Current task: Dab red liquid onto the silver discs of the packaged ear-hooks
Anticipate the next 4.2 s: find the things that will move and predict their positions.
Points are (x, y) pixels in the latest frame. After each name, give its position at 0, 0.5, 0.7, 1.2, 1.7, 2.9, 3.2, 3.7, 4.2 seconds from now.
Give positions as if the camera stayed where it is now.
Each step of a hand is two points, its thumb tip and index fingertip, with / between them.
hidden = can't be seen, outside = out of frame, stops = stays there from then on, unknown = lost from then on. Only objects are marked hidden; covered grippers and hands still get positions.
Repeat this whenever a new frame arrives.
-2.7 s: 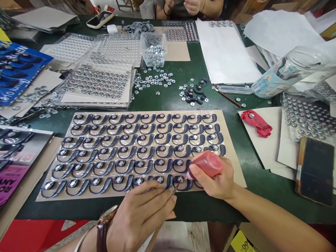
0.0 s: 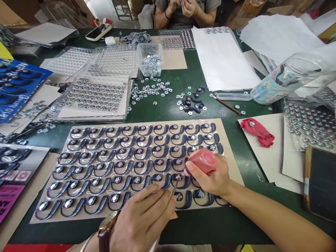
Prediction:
red squeeze bottle: (202, 161) (201, 165) (200, 166) (202, 146) (197, 146) (198, 143) (200, 143) (197, 145) (197, 125)
thin metal pick tool: (163, 220) (154, 221) (151, 210) (149, 205) (163, 196) (159, 193) (160, 193) (153, 182) (152, 183)
left hand: (171, 212)/(178, 204) (166, 206)/(178, 202) (163, 199)/(176, 197) (160, 196)/(174, 193) (169, 190)/(178, 180) (168, 183)/(177, 177) (169, 183)/(177, 178) (163, 176)/(175, 172) (160, 173)/(172, 166)

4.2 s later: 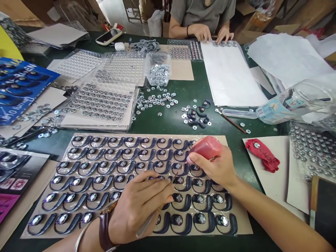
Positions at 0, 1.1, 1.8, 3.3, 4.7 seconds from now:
red squeeze bottle: (205, 149) (200, 150) (202, 150) (197, 139) (201, 137)
thin metal pick tool: (156, 211) (166, 201) (163, 200) (169, 181) (168, 178)
left hand: (164, 197)/(177, 192) (170, 197)/(179, 186) (169, 192)/(180, 184) (174, 175)/(181, 169) (175, 172)/(182, 167)
right hand: (191, 156)/(196, 160) (187, 152)/(189, 153) (189, 151)/(191, 155) (186, 141)/(187, 141) (190, 137)/(196, 147)

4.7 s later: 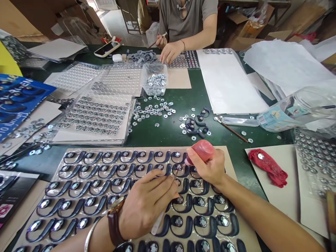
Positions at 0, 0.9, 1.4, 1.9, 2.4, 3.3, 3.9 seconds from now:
red squeeze bottle: (201, 152) (200, 151) (197, 139) (194, 140) (197, 139) (198, 137) (195, 141)
thin metal pick tool: (165, 202) (154, 177) (160, 182) (170, 187) (169, 186) (165, 181) (155, 163)
left hand: (173, 195)/(181, 188) (166, 175)/(173, 174) (172, 176)/(180, 170) (175, 182)/(180, 173) (176, 181)/(181, 172) (172, 175)/(182, 170) (167, 162)/(174, 160)
right hand: (189, 152)/(195, 162) (186, 157)/(190, 159) (185, 139)/(186, 143) (182, 142)/(184, 144) (184, 139)/(186, 143) (187, 137)/(192, 148) (183, 141)/(185, 147)

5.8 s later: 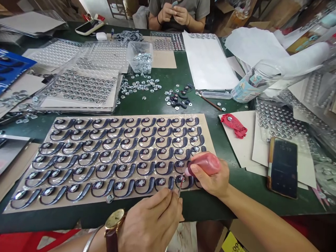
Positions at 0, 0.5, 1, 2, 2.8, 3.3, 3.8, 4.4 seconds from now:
red squeeze bottle: (205, 165) (209, 163) (209, 163) (205, 146) (202, 147) (202, 144) (203, 145) (206, 138)
thin metal pick tool: (174, 213) (174, 213) (170, 213) (164, 194) (169, 190) (170, 188) (166, 186) (160, 169)
left hand: (176, 225)/(183, 206) (175, 221)/(183, 204) (174, 215)/(183, 201) (175, 187)/(180, 180) (174, 191)/(181, 180) (174, 187)/(182, 179) (173, 181)/(182, 177) (169, 166)/(179, 165)
right hand: (192, 165)/(193, 162) (196, 163)/(196, 161) (197, 163)/(197, 165) (191, 148)/(192, 145) (189, 149)/(191, 147) (190, 145)/(191, 147) (191, 146)/(192, 150) (194, 146)/(195, 141)

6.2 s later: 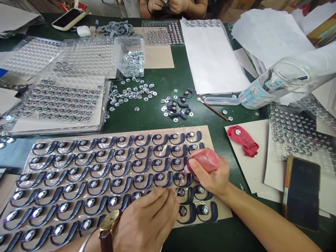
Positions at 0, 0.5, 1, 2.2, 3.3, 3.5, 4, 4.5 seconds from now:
red squeeze bottle: (204, 161) (207, 161) (206, 163) (196, 148) (201, 145) (201, 146) (200, 148) (203, 131)
thin metal pick tool: (170, 212) (166, 215) (161, 216) (168, 193) (168, 192) (165, 193) (157, 194) (153, 186)
left hand: (172, 225)/(181, 205) (167, 212)/(179, 200) (167, 206)/(180, 200) (169, 202)/(177, 185) (168, 200)/(177, 186) (168, 197)/(177, 184) (166, 187)/(178, 179) (164, 176)/(175, 171)
right hand: (191, 161)/(192, 160) (194, 162)/(194, 164) (192, 163)/(193, 165) (183, 150)/(185, 148) (188, 145)/(190, 147) (189, 145)/(190, 148) (188, 148)/(188, 150) (188, 134)/(190, 139)

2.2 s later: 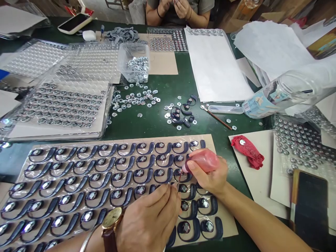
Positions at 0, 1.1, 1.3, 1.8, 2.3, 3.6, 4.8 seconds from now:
red squeeze bottle: (203, 161) (207, 157) (207, 158) (206, 161) (211, 143) (202, 144) (206, 142)
thin metal pick tool: (173, 209) (172, 208) (169, 209) (162, 211) (158, 202) (171, 194) (169, 193)
left hand: (174, 219)/(182, 200) (173, 218)/(182, 201) (173, 214)/(182, 199) (171, 202)/(184, 194) (169, 191)/(181, 185) (172, 195)/(182, 181) (176, 191)/(182, 179)
right hand: (188, 163)/(191, 160) (194, 157)/(195, 158) (195, 157)/(196, 160) (193, 160)/(194, 162) (195, 146)/(196, 151) (188, 144)/(189, 148) (194, 140)/(193, 148)

